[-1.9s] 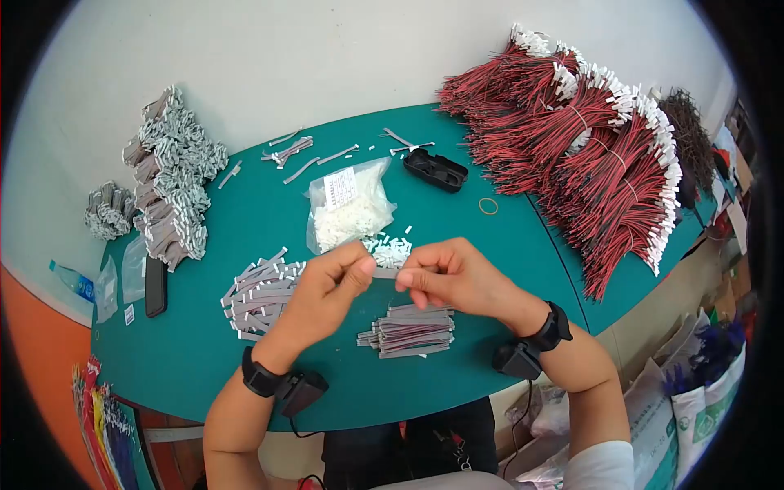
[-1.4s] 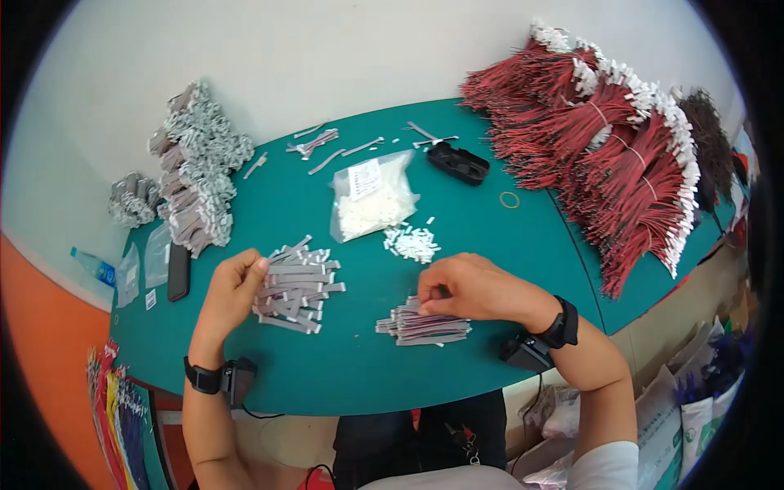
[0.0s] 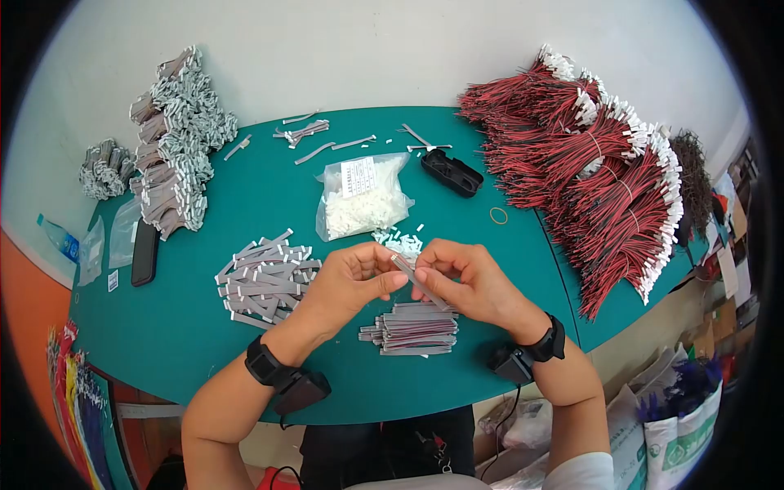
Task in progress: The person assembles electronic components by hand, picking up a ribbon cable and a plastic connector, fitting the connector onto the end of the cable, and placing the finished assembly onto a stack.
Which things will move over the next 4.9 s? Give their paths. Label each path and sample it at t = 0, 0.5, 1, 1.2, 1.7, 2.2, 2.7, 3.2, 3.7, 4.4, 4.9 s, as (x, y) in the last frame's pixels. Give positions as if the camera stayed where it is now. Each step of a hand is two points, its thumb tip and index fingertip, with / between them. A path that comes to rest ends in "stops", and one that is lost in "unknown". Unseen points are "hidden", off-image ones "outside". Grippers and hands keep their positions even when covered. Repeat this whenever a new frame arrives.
grey ribbon cable: (419, 282) (414, 278) (416, 287) (417, 287) (417, 289) (416, 293) (426, 290) (412, 268) (412, 266) (411, 264) (424, 259)
left hand: (404, 276)/(402, 271) (403, 272)/(401, 272) (397, 266)/(401, 271) (396, 266)/(399, 271) (397, 265)/(397, 272) (400, 268)/(402, 265) (399, 266)/(407, 268) (395, 261)/(408, 270) (401, 267)/(406, 264) (384, 244)/(408, 257) (375, 263)/(381, 250)
right hand: (419, 274)/(420, 281) (412, 282)/(407, 290) (414, 275)/(403, 283) (414, 275)/(403, 282) (413, 275)/(402, 284) (411, 280)/(401, 290) (415, 272)/(410, 286) (410, 273)/(406, 287) (409, 275)/(405, 287) (416, 269)/(412, 280) (429, 258)/(423, 269)

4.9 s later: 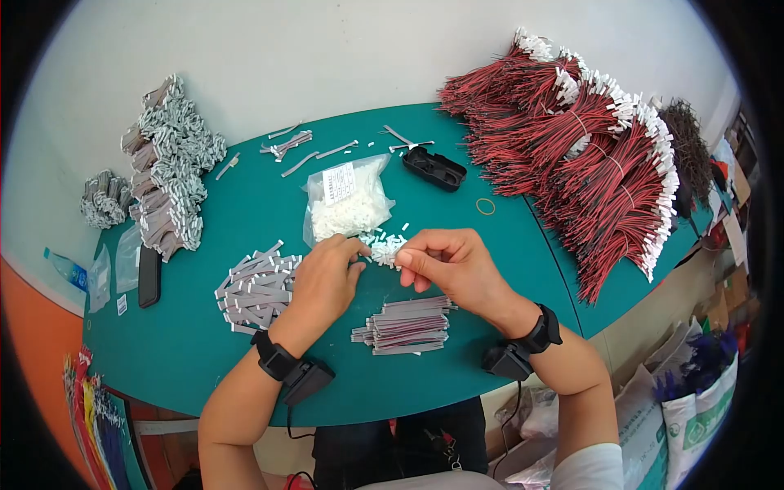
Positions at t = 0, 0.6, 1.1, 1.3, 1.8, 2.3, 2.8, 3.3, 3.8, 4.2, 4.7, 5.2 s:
grey ribbon cable: (399, 257) (393, 265) (391, 272) (391, 275) (391, 275) (390, 274) (391, 275) (391, 277) (395, 278) (394, 272) (389, 283) (387, 278)
small white plastic connector: hidden (371, 263) (380, 269) (381, 272) (382, 275) (382, 274) (383, 275) (384, 277) (388, 279) (386, 270) (383, 282) (403, 263)
left hand: (360, 265)/(364, 252) (370, 263)/(373, 260) (371, 268)/(383, 263) (374, 269)/(385, 264) (376, 271)/(385, 266) (376, 271)/(385, 267) (376, 272)/(385, 268) (378, 276)/(385, 268) (385, 280)/(386, 272) (374, 258)/(384, 262) (381, 277)/(369, 294) (382, 271)/(374, 295)
right hand: (404, 256)/(400, 268) (396, 268)/(395, 281) (394, 276)/(393, 289) (393, 279)/(391, 289) (394, 280)/(392, 290) (393, 280)/(393, 291) (393, 282)/(393, 291) (393, 282)/(390, 291) (394, 282)/(399, 294) (394, 278)/(396, 287) (391, 291)/(399, 307) (388, 287)/(394, 303)

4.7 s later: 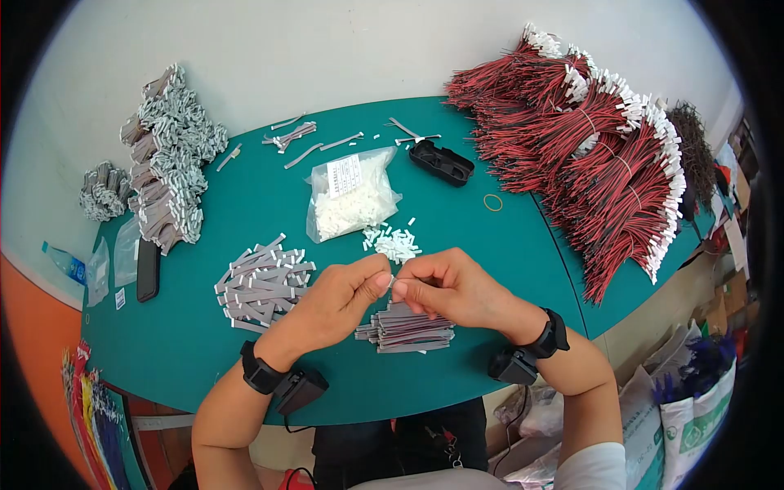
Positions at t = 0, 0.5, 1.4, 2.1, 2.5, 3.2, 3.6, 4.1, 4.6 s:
grey ribbon cable: (397, 281) (395, 275) (404, 244) (410, 291) (405, 281) (410, 289) (405, 280) (396, 272) (398, 266)
small white plastic connector: (391, 279) (412, 260) (452, 224) hidden hidden hidden hidden hidden hidden
left hand: (389, 275)/(376, 291) (390, 268)/(381, 292) (378, 256)/(372, 260) (395, 269)/(393, 257) (392, 266)/(388, 263) (391, 269)/(388, 262) (388, 267)/(389, 263) (384, 260)/(385, 259) (389, 262)/(395, 263)
right hand: (399, 289)/(407, 305) (396, 284)/(402, 301) (431, 229)/(430, 236) (398, 274)/(399, 276) (397, 274)/(395, 282) (399, 274)/(389, 282) (398, 278)/(393, 289) stops

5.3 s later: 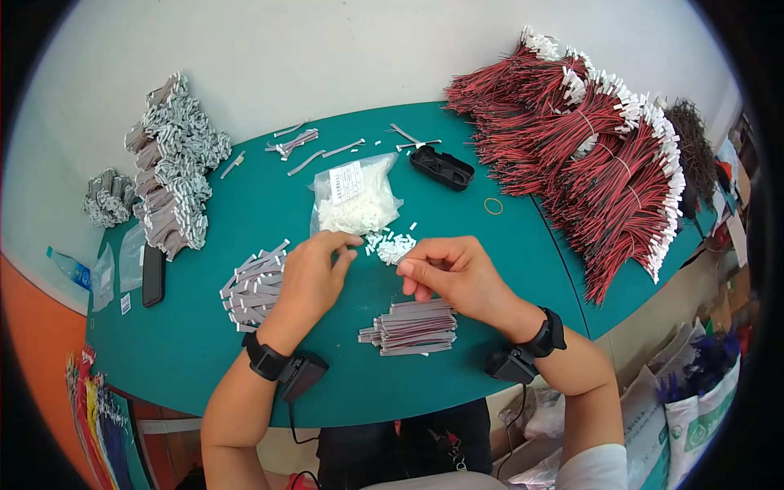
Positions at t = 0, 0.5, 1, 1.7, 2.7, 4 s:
grey ribbon cable: (401, 263) (401, 263) (401, 266) (402, 271) (399, 281) (400, 280)
small white plastic connector: hidden hidden (383, 267) (384, 266) (390, 280) (392, 281)
left hand: (352, 253)/(354, 240) (364, 255)/(358, 246) (379, 267)/(373, 263) (378, 261)/(385, 259) (385, 273)/(392, 271) (386, 276)/(393, 273)
right hand: (406, 265)/(404, 279) (405, 266)/(404, 280) (406, 269)/(402, 283) (406, 276)/(404, 289) (401, 287)/(399, 297) (401, 285)/(399, 298)

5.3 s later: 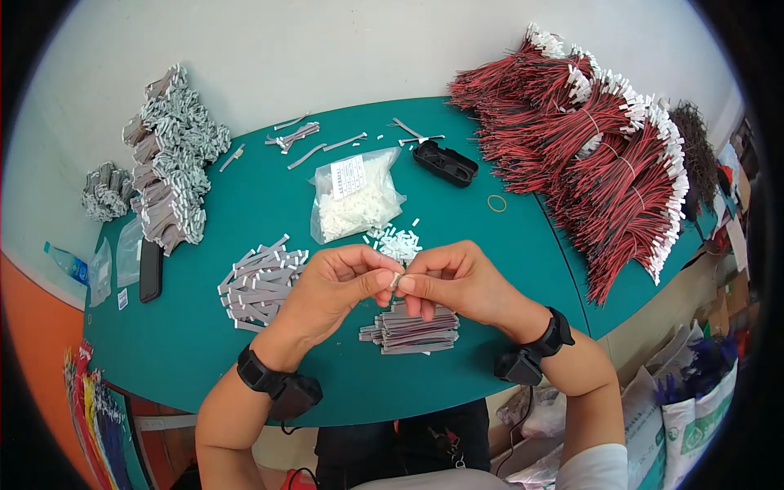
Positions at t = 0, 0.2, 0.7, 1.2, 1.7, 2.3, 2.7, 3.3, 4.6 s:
left hand: (389, 276)/(396, 271) (392, 276)/(398, 269) (396, 276)/(399, 268) (394, 279)/(399, 269) (393, 273)/(397, 265) (387, 259)/(397, 274) (394, 273)/(380, 295) (398, 274)/(385, 298) (392, 275)/(391, 269)
right hand: (403, 284)/(403, 297) (403, 282)/(405, 295) (406, 280)/(412, 297) (407, 283)/(411, 299) (405, 283)/(407, 295) (408, 276)/(415, 293) (402, 290)/(408, 307) (400, 287)/(411, 307) (408, 269)/(407, 270)

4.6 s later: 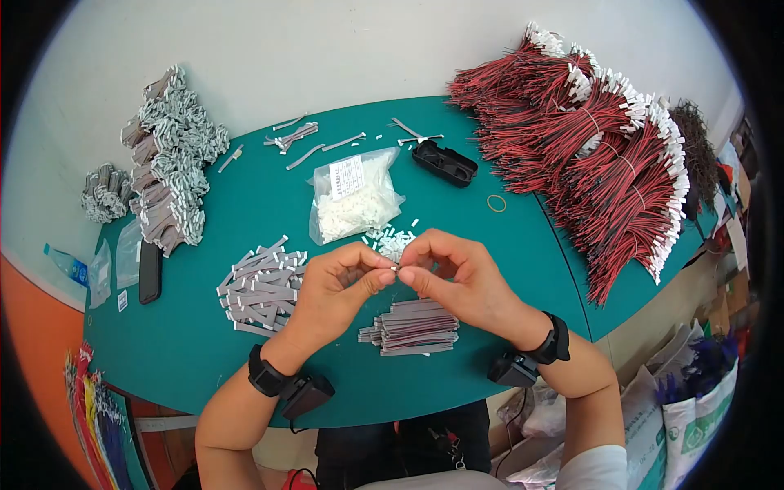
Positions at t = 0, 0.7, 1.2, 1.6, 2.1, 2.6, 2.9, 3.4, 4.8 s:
grey ribbon cable: (401, 268) (403, 279) (400, 273) (401, 279) (406, 271) (400, 280) (398, 283) (394, 290) hidden
left hand: (390, 277)/(390, 271) (396, 283)/(395, 282) (391, 278)/(390, 276) (394, 284)/(394, 282) (384, 263)/(393, 254) (393, 267)/(381, 291) (388, 260)/(379, 292) (396, 277)/(380, 293) (350, 274)/(354, 264)
right hand: (406, 271)/(406, 272) (408, 281)/(409, 280) (406, 277)/(407, 274) (409, 283)/(409, 279) (407, 275)/(410, 291) (400, 287)/(405, 300) (403, 289)/(411, 303) (397, 298)/(407, 313) (418, 304)/(424, 301)

